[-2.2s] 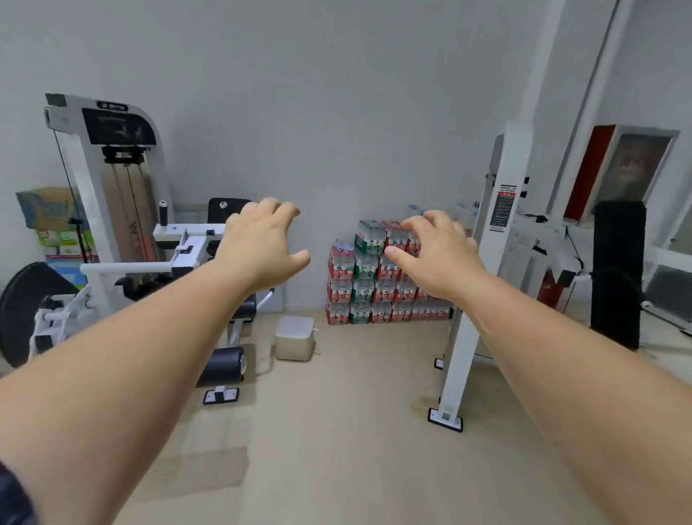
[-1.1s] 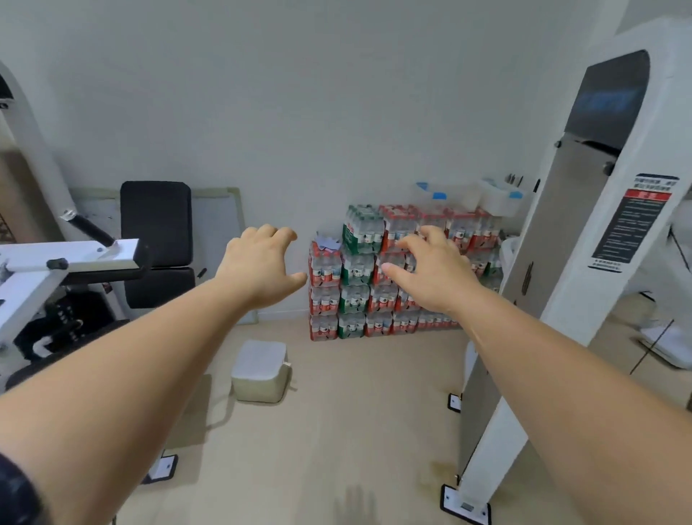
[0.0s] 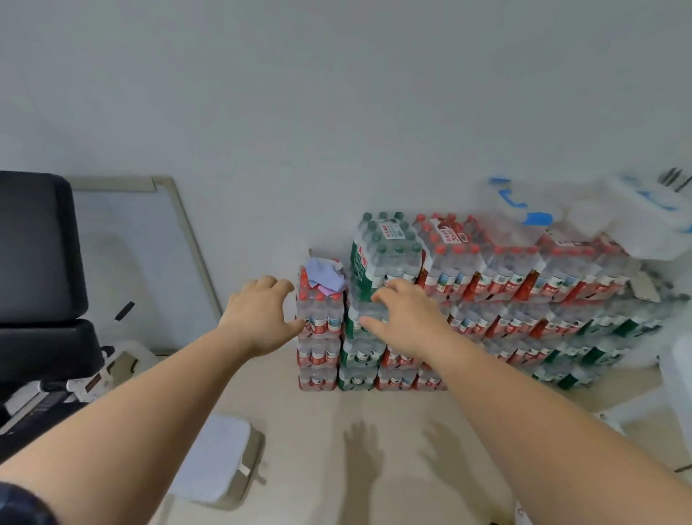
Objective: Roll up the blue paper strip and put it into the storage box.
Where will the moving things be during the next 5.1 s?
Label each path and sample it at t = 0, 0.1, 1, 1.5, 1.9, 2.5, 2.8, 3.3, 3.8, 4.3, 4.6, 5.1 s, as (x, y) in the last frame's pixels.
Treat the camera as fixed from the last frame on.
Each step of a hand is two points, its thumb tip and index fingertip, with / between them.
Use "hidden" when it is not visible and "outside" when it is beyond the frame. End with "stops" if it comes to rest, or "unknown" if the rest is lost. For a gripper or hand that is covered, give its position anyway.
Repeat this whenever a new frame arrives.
blue paper strip: (324, 274) (324, 274) (324, 274) (324, 274) (321, 261) (324, 226) (354, 217) (397, 233) (389, 237) (385, 241) (390, 242) (384, 226)
left hand: (304, 318)/(291, 287) (310, 302)/(296, 276) (319, 272)/(316, 269) (326, 294)/(326, 281) (320, 262)/(325, 255) (330, 207)/(329, 208) (359, 199)/(363, 196) (394, 219)/(399, 223) (380, 225)/(380, 229) (376, 225)/(373, 223) (353, 231)/(352, 232) (316, 253)/(315, 253)
right hand: (361, 316)/(374, 298) (361, 302)/(372, 286) (330, 275)/(337, 277) (333, 285)/(335, 285) (333, 266)/(330, 266) (333, 205)/(332, 198) (360, 190)/(361, 194) (394, 199)/(395, 199) (381, 207)/(380, 208) (382, 226)/(375, 221) (370, 216)/(367, 210) (331, 249)/(335, 255)

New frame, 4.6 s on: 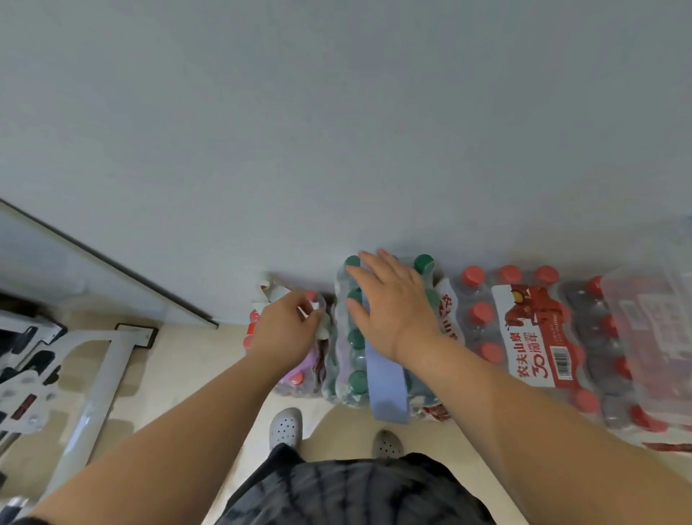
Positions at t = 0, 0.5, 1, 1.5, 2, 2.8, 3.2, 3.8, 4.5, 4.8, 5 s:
blue paper strip: (383, 370) (384, 333) stops
white paper strip: (272, 293) (272, 293) (272, 293) (266, 300) (217, 287) (417, 363) (537, 422) (549, 357) (546, 306) (548, 329) (548, 329)
left hand: (316, 309)/(310, 319) (254, 325)/(259, 312) (266, 347)/(275, 322) (254, 325)/(265, 295) (213, 257)/(204, 272) (434, 295)/(425, 330) (524, 335)/(517, 352) (537, 281)/(547, 289) (507, 307)/(516, 290) (406, 313)/(401, 303) (310, 315)/(312, 311)
right hand: (349, 295)/(349, 265) (281, 321)/(293, 321) (290, 321)/(304, 317) (269, 315)/(270, 303) (231, 264)/(225, 258) (420, 411)/(421, 406) (560, 447)/(589, 438) (571, 366)/(557, 345) (528, 345)/(526, 325) (436, 335)/(433, 318) (369, 332)/(366, 315)

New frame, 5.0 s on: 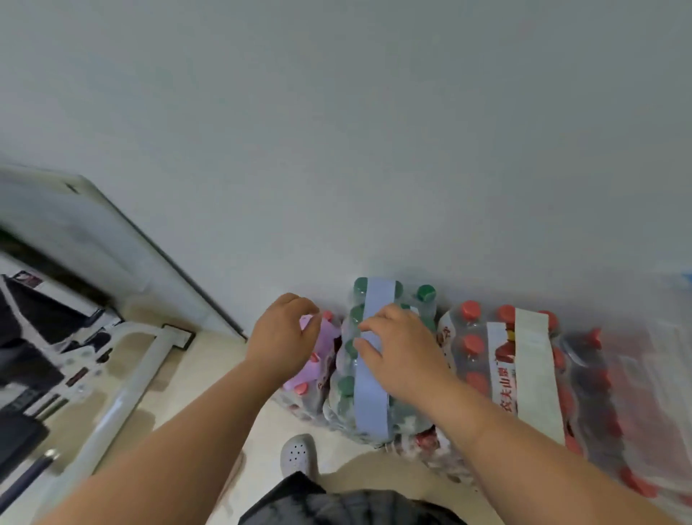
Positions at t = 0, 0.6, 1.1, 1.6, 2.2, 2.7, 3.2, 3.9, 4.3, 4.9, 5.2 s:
pink paper strip: (314, 357) (314, 357) (297, 348) (280, 336) (259, 304) (333, 457) (446, 445) (465, 361) (471, 335) (474, 388) (478, 387)
left hand: (314, 317)/(316, 315) (270, 327)/(273, 329) (279, 341)/(296, 336) (274, 316)/(278, 326) (256, 297)/(252, 304) (333, 362)/(321, 378) (437, 380)/(447, 394) (462, 292)/(474, 300) (479, 262)/(490, 274) (476, 311)/(486, 311) (482, 305)/(491, 309)
right hand: (358, 337)/(361, 325) (294, 334)/(304, 328) (292, 329)/(300, 329) (277, 340)/(276, 333) (274, 317)/(278, 297) (346, 378)/(337, 379) (460, 395)/(459, 396) (482, 360)/(488, 369) (475, 370)/(480, 350) (494, 400)/(502, 376) (484, 400)/(479, 370)

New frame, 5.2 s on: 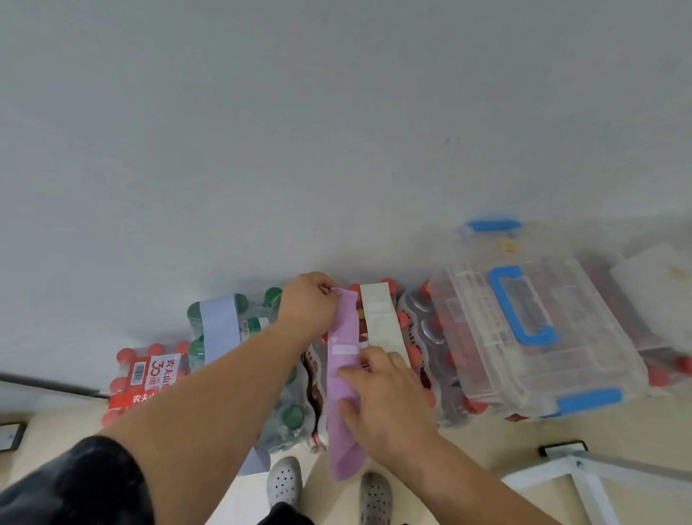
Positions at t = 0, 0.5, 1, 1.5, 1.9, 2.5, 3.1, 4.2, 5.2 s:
blue paper strip: (223, 338) (223, 338) (223, 338) (223, 338) (223, 338) (223, 338) (195, 403) outside hidden
pink paper strip: (344, 373) (352, 381) (349, 376) (353, 379) (353, 376) (347, 335) stops
left hand: (328, 292)/(338, 292) (349, 362)/(352, 332) (353, 401)/(341, 373) (341, 411)/(354, 375) (339, 417)/(347, 377) (266, 404)/(267, 363) (202, 326)/(192, 305) (94, 471)/(80, 491) outside
right hand: (344, 393)/(336, 361) (364, 376)/(356, 366) (386, 420)/(384, 417) (355, 491)/(346, 457) (353, 489)/(358, 481) (293, 407)/(295, 385) (230, 329)/(231, 296) (127, 462)/(119, 452) outside

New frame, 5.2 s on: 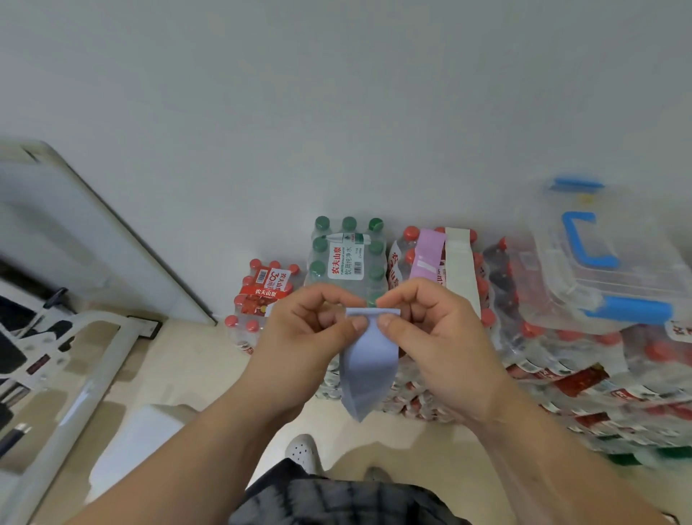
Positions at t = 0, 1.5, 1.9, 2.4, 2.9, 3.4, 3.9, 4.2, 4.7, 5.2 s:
blue paper strip: (369, 360) (403, 393) (389, 380) (395, 372) (410, 377) (417, 350) (421, 357) (423, 343) (438, 343) (434, 359)
left hand: (361, 319)/(364, 308) (382, 337)/(380, 338) (383, 325)/(382, 316) (385, 331)/(384, 328) (391, 320)/(400, 297) (403, 307)/(411, 297) (402, 307)/(407, 290) (388, 297)/(400, 281) (420, 300)/(422, 282) (415, 300)/(418, 279)
right hand: (378, 317)/(375, 312) (393, 338)/(388, 326) (399, 316)/(392, 312) (393, 325)/(393, 316) (405, 318)/(405, 304) (425, 303)/(413, 297) (421, 304)/(422, 300) (428, 298)/(440, 287) (451, 295)/(446, 289) (442, 293)/(442, 286)

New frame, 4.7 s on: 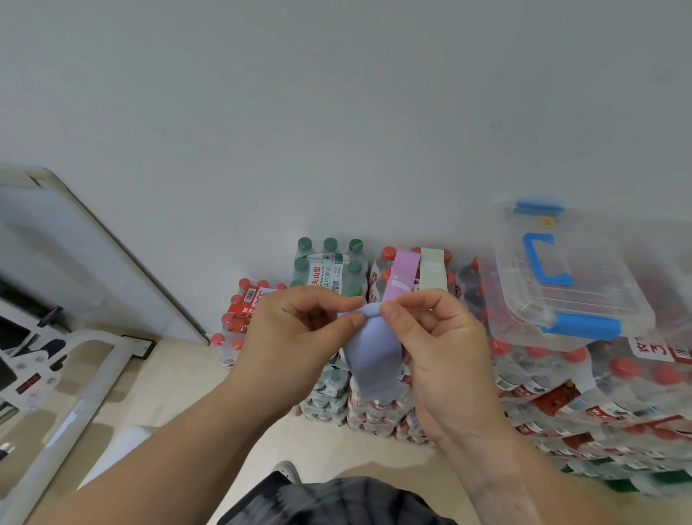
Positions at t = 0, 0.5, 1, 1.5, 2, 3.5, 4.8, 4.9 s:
blue paper strip: (374, 353) (374, 369) (368, 354) (368, 346) (376, 355) (380, 343) (400, 351) (411, 349)
left hand: (362, 314)/(364, 297) (360, 315)/(364, 296) (357, 316)/(359, 300) (361, 305)/(366, 288) (367, 305)/(374, 280) (359, 279)/(366, 267) (385, 299)/(396, 289) (390, 296)/(399, 288)
right hand: (385, 309)/(386, 304) (383, 308)/(386, 302) (373, 304)/(378, 297) (376, 296)/(381, 285) (387, 294)/(393, 284) (378, 306)/(380, 309) (397, 302)/(396, 298) (402, 296)/(401, 294)

